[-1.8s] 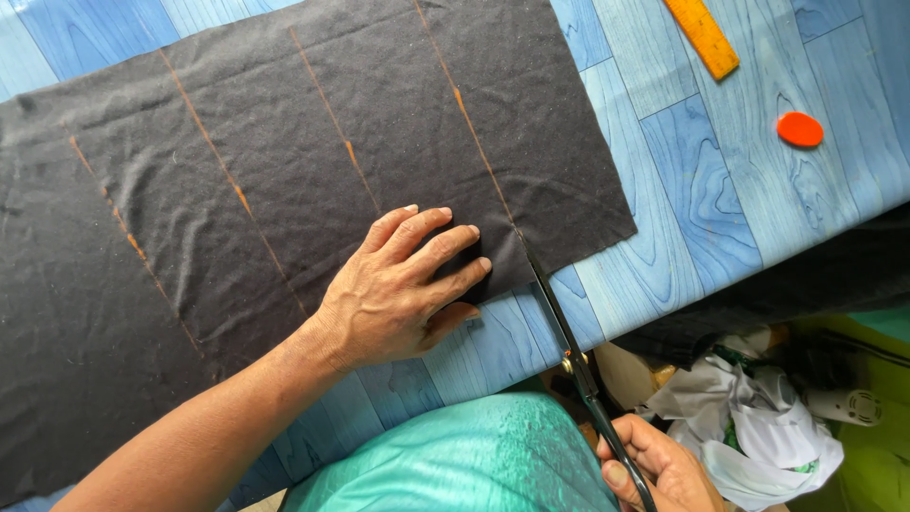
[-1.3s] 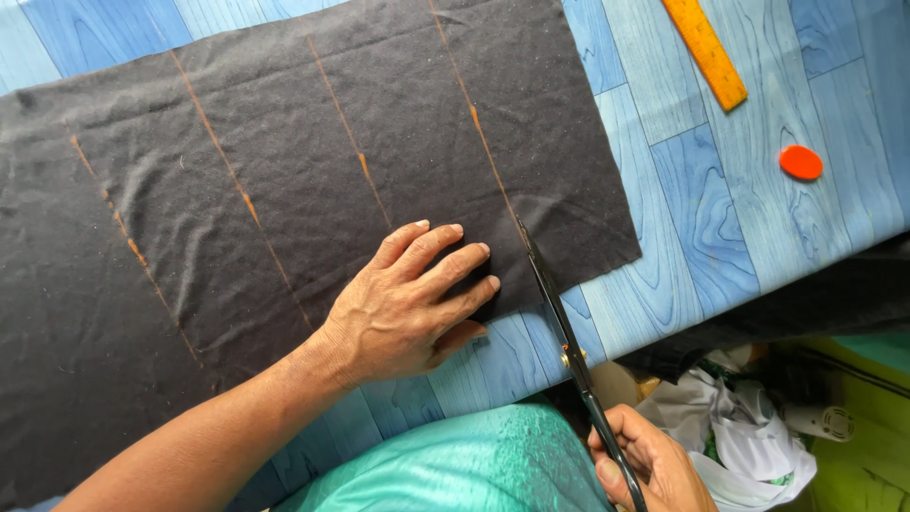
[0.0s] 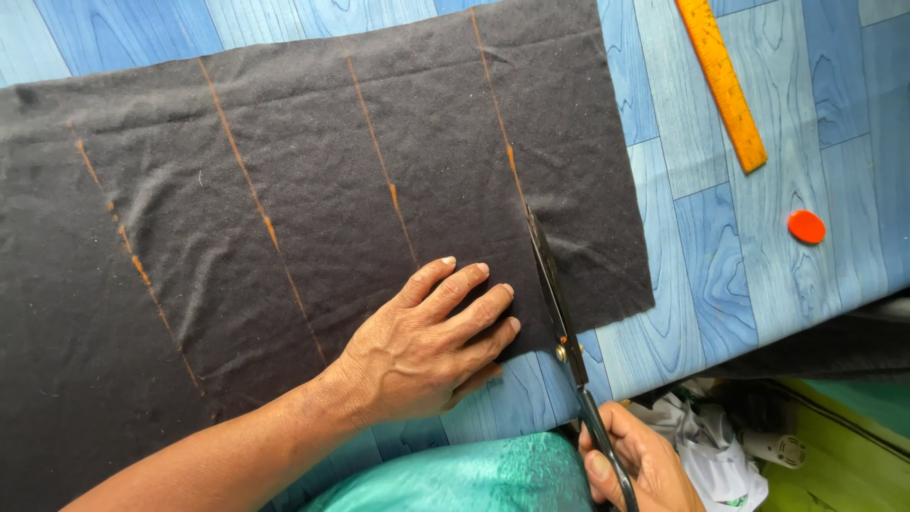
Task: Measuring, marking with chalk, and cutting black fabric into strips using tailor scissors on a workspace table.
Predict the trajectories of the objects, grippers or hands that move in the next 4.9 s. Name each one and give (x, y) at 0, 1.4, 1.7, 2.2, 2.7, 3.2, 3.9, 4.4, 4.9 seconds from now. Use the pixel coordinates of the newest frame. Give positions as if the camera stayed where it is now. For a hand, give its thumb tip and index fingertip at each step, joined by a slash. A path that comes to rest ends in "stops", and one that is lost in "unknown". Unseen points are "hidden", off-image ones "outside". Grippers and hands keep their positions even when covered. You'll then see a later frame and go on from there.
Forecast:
black tailor scissors: (569, 348) (549, 282) (552, 280) (540, 246) (536, 243) (539, 243) (537, 224) (525, 201) (508, 167)
right hand: (585, 453)/(583, 450) (569, 386)/(564, 390) (573, 381)/(571, 386) (564, 343)/(552, 355) (558, 341)/(554, 352) (568, 341)/(550, 354) (560, 322)/(553, 336) (544, 295)/(548, 314) (528, 258)/(540, 290)

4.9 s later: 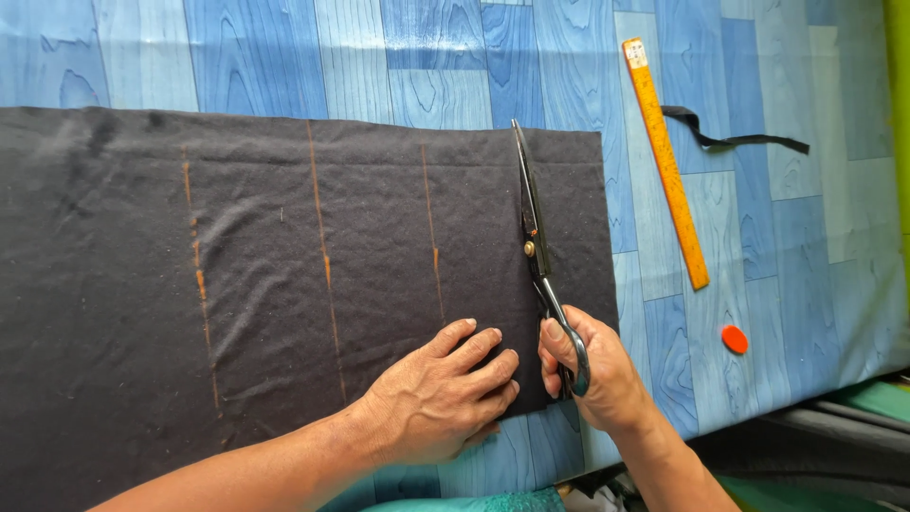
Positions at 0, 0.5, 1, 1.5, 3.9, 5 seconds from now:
black tailor scissors: (535, 247) (561, 216) (585, 501) hidden hidden outside
left hand: (501, 419)/(514, 387) (503, 432)/(524, 398) (504, 374)/(535, 366) (367, 422)/(395, 347) (364, 432)/(387, 352) (367, 426)/(388, 347)
right hand: (544, 322)/(545, 351) (577, 274)/(568, 302) outside unknown

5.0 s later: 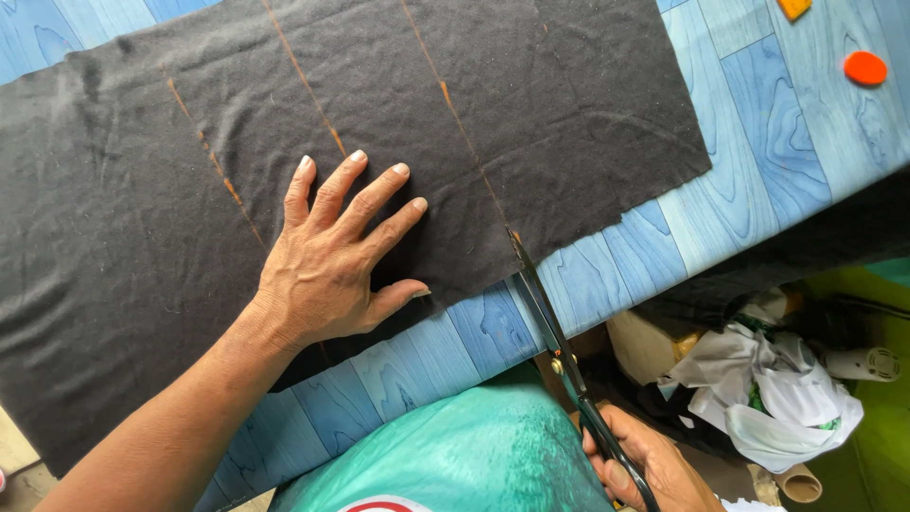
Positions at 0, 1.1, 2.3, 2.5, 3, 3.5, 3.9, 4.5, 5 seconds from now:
black tailor scissors: (566, 361) (566, 364) (566, 359) (569, 360) (554, 327) (543, 299) (539, 283) (524, 255) (504, 215)
right hand: (603, 464)/(585, 454) (593, 468)/(585, 456) (593, 456)/(589, 451) (597, 456)/(598, 454) (573, 420)/(577, 422) (564, 392)/(566, 395) (558, 377)/(569, 385) (544, 343)/(549, 352) (522, 297)/(527, 315)

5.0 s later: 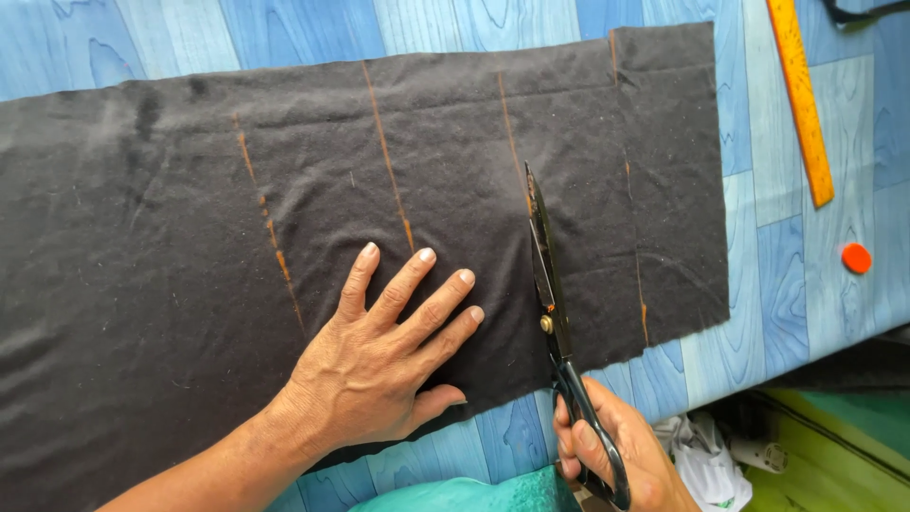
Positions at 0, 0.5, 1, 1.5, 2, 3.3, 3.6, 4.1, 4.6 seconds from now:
black tailor scissors: (553, 323) (552, 315) (543, 278) (535, 239) (521, 207) hidden (494, 509) (483, 483) (483, 480)
left hand: (456, 394)/(478, 316) (456, 396)/(476, 318) (453, 401)/(473, 319) (452, 403)/(471, 321) (455, 403)/(470, 323) (385, 432)/(389, 350) (399, 468)/(401, 395) (395, 449)/(400, 392) (396, 447)/(401, 390)
right hand: (569, 422)/(557, 426) (566, 416)/(565, 424) (553, 377)/(556, 393) (554, 336)/(544, 347) (539, 296)/(546, 323) unknown

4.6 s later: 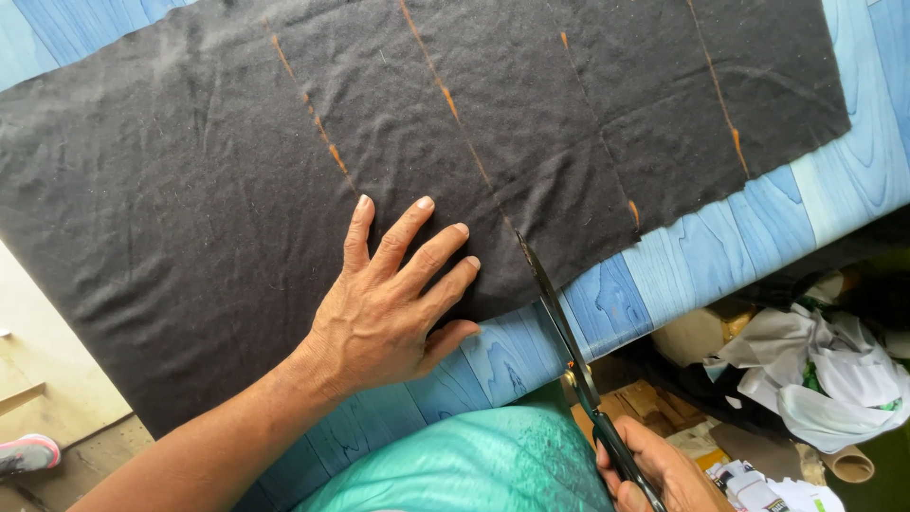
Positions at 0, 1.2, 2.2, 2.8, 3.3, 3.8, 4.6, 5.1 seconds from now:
black tailor scissors: (580, 374) (564, 334) (531, 270) (521, 253) (496, 215) (474, 177) (465, 148) (447, 118)
left hand: (480, 322)/(473, 267) (472, 316)/(466, 266) (458, 327)/(457, 276) (455, 334)/(457, 280) (455, 338)/(454, 282) stops
right hand: (616, 477)/(601, 472) (587, 438)/(590, 432) (548, 370)/(559, 381) (537, 356)/(553, 371) (518, 309)/(526, 329) (502, 270)/(509, 293) (488, 241)/(510, 267) (480, 202)/(494, 236)

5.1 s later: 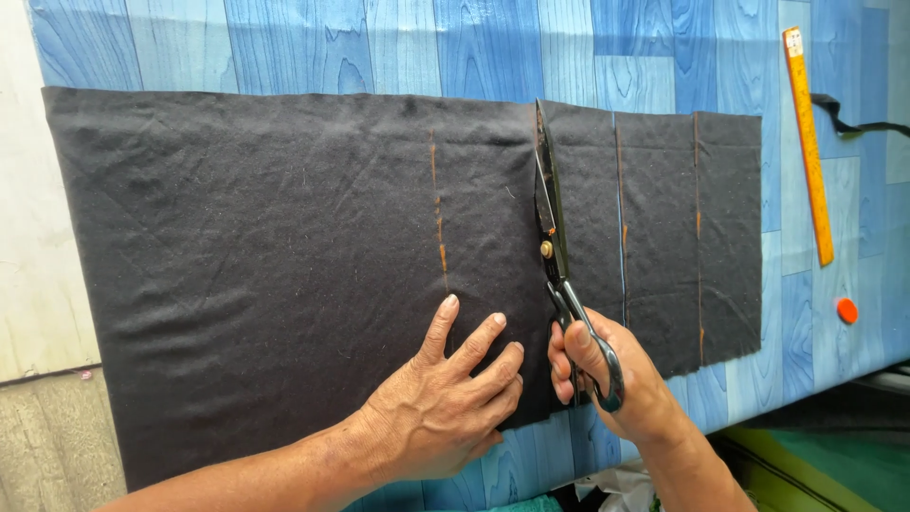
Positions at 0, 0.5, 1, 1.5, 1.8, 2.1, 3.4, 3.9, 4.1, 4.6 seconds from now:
black tailor scissors: (552, 249) (554, 224) (711, 328) (548, 495) outside outside (457, 491) (461, 474) (461, 449) (463, 420)
left hand: (496, 432)/(518, 378) (502, 428)/(524, 377) (518, 427)/(530, 388) (427, 468)/(432, 424) (417, 459)/(426, 418) (418, 459)/(432, 417) (420, 454)/(433, 417) (415, 453)/(427, 417) (411, 456)/(423, 421) (399, 455)/(414, 421)
right hand: (571, 326)/(552, 348) (557, 287)/(570, 330) (701, 455)/(658, 425) unknown

